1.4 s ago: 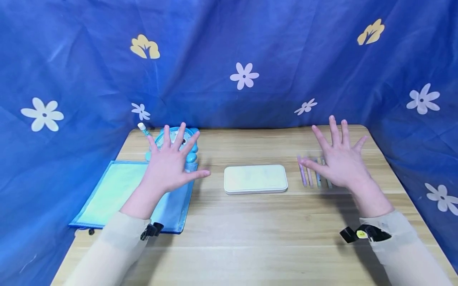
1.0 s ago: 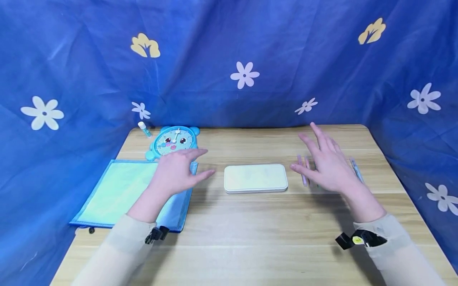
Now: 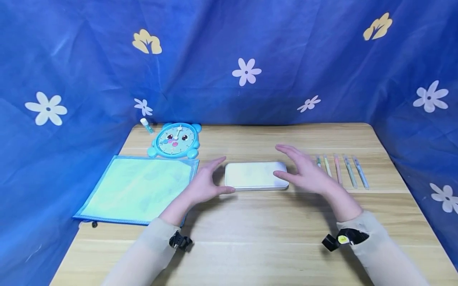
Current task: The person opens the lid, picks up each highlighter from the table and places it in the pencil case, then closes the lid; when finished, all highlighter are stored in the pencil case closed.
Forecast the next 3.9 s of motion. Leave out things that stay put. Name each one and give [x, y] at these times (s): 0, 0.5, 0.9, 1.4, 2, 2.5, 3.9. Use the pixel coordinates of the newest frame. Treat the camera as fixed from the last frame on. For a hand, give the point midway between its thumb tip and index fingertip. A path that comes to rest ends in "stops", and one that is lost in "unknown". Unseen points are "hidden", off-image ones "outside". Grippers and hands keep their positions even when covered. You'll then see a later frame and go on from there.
right hand: [263, 160] [248, 170] [242, 176] [241, 177] [241, 178] [240, 174] [268, 161]

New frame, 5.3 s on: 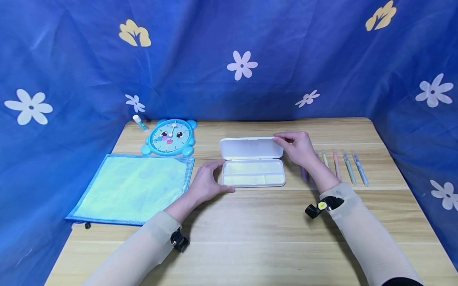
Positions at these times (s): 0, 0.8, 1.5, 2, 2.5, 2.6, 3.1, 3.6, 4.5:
right hand: [262, 137] [263, 132] [262, 131] [263, 132] [264, 133] [263, 133] [263, 133] [263, 133] [277, 130]

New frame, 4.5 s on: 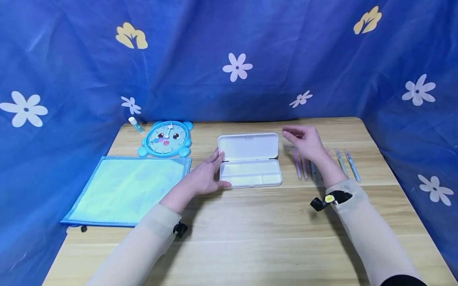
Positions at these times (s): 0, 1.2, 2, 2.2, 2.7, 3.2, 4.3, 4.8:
purple-pink highlighter: [298, 165] [298, 165] [294, 164] [294, 164] [295, 157] [295, 151] [270, 148] [257, 155]
right hand: [272, 130] [287, 152] [282, 161] [281, 161] [284, 154] [282, 147] [255, 148] [243, 156]

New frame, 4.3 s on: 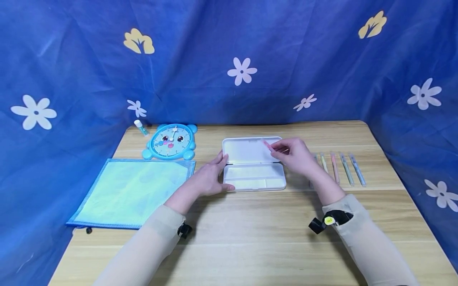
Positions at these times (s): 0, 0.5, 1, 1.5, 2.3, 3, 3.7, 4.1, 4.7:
purple-pink highlighter: [275, 152] [262, 158] [254, 167] [252, 172] [250, 176] stops
right hand: [259, 151] [247, 159] [239, 168] [238, 173] [238, 174] [243, 169] [262, 156] [275, 152] [295, 154]

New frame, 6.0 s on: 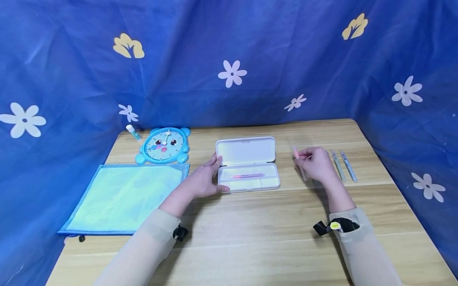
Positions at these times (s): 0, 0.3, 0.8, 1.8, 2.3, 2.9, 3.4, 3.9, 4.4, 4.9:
orange highlighter: [300, 163] [295, 154] [281, 153] [247, 163] [243, 172] stops
right hand: [285, 159] [281, 154] [266, 153] [232, 164] [227, 173] [228, 175] [234, 166] [252, 155] [273, 151] [293, 151]

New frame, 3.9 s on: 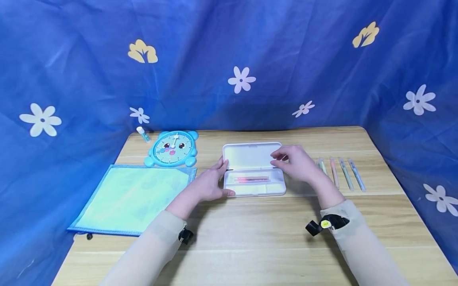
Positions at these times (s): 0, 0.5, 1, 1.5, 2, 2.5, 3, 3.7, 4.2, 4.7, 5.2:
green highlighter: [319, 168] [319, 168] [319, 168] [319, 168] [321, 176] [317, 172] [313, 164] [285, 157] [266, 162] [251, 170] [248, 175]
right hand: [259, 159] [280, 156] [300, 156] [310, 167] [306, 173] [305, 170] [297, 162] [272, 158] [251, 164] [239, 171] [236, 175]

